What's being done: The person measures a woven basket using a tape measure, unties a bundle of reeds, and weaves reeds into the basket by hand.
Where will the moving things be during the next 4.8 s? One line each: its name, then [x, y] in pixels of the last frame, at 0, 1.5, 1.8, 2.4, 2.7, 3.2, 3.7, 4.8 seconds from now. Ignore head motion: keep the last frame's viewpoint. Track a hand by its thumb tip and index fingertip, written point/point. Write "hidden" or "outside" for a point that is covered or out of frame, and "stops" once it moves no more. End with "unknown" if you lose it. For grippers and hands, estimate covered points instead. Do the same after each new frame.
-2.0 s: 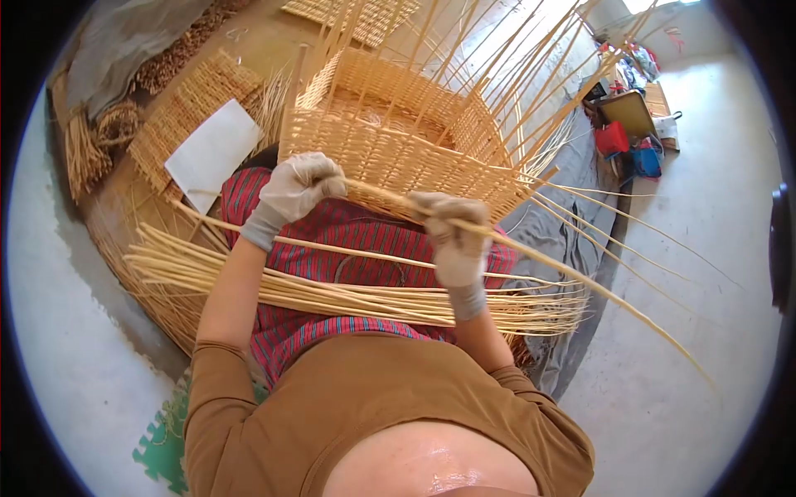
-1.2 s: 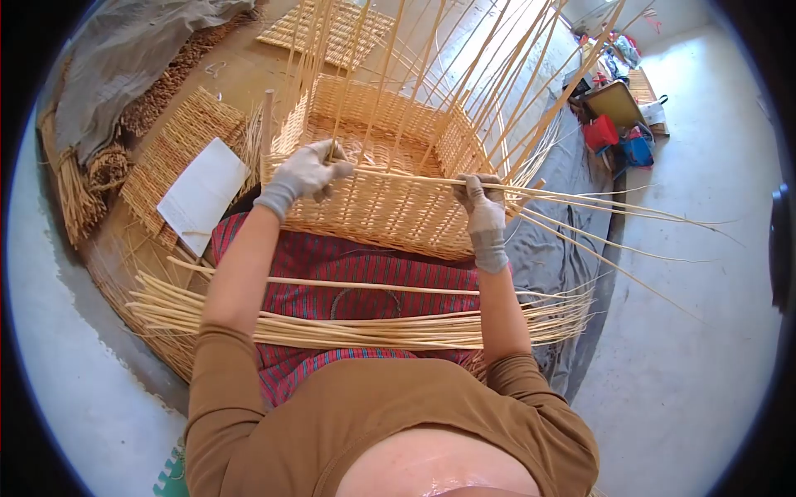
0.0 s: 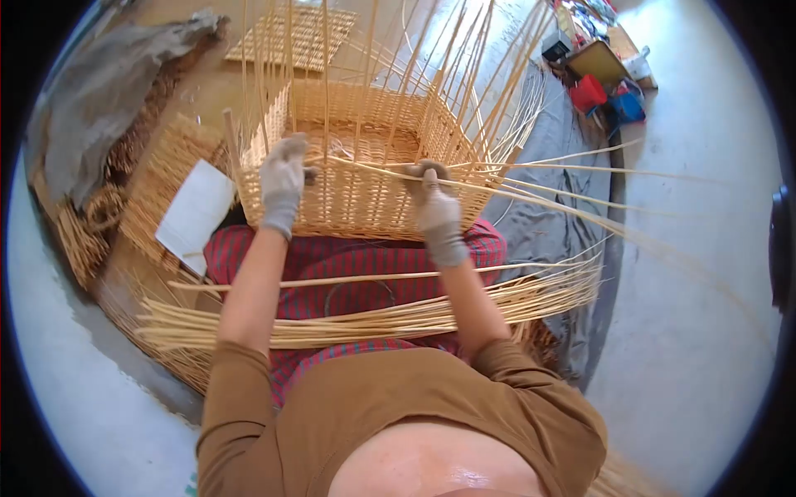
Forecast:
rectangular wicker basket: [361, 162] [396, 163] [399, 166] [450, 175] [425, 168] [463, 186] [434, 179] [360, 164]
left hand: [312, 138]/[306, 147] [432, 154]/[423, 163] [433, 154]/[420, 167] [482, 143]/[471, 130] [487, 163]/[480, 168] [501, 176]/[508, 149] [485, 186]/[513, 161] [373, 244]/[373, 226]
right hand: [426, 174]/[428, 172] [497, 147]/[511, 137] [526, 151]/[531, 140] [558, 185]/[567, 184] [515, 98]/[529, 74] [574, 164]/[582, 157] [554, 176]/[567, 163] [493, 165]/[494, 168]

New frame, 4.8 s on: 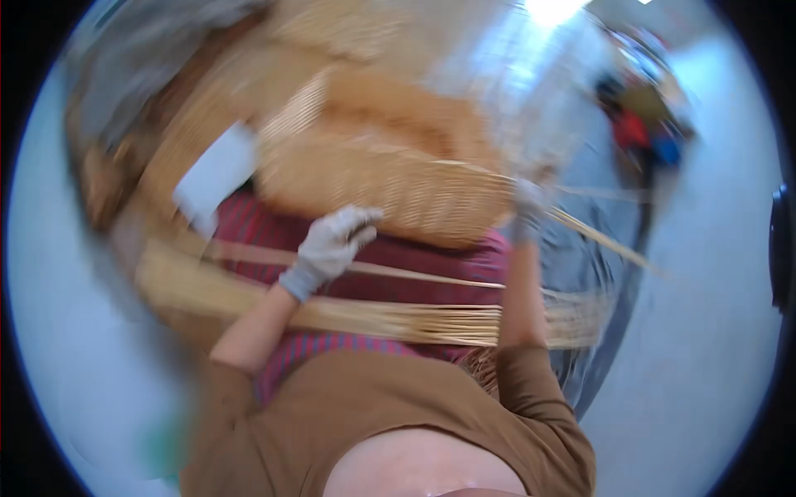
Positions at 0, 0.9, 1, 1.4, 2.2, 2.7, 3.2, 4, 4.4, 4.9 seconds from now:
rectangular wicker basket: [383, 155] [307, 155] [307, 155] [327, 147] [362, 139] [341, 140] [362, 142] [384, 147] [400, 155] [400, 153]
long pale reed: hidden [404, 206] [464, 181] [458, 183] [495, 145] [408, 59] hidden hidden hidden hidden
left hand: [373, 231]/[378, 212] [235, 198]/[238, 191] [231, 158]/[233, 148] [264, 143]/[259, 120] [310, 128]/[308, 133] [307, 121]/[299, 132] [310, 114]/[300, 128] [374, 135]/[359, 140] [384, 104]/[373, 100] [426, 148]/[414, 154]
right hand: [518, 180]/[518, 182] [343, 205]/[348, 191] [414, 170]/[425, 163] [441, 174]/[445, 176] [434, 134]/[437, 137] [374, 65]/[389, 40] [438, 161]/[427, 161] [471, 170]/[461, 162] [481, 158]/[497, 154] [510, 132]/[512, 119]

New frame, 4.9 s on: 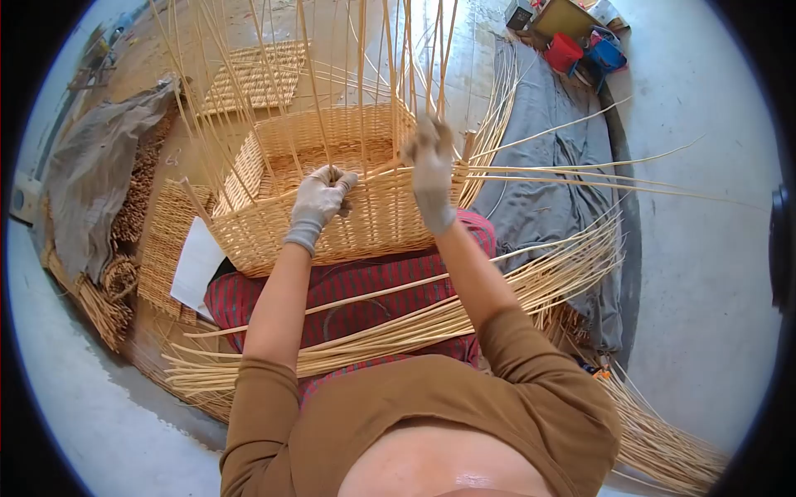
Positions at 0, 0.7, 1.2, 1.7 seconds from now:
rectangular wicker basket: [330, 189] [358, 186] [348, 191] [348, 225]
left hand: [352, 172]/[346, 181] [349, 153]/[338, 149] [409, 147]/[404, 163] [325, 233]/[316, 215]
right hand: [415, 122]/[414, 107] [477, 158]/[472, 159] [427, 67]/[438, 37] [388, 314]/[380, 310]

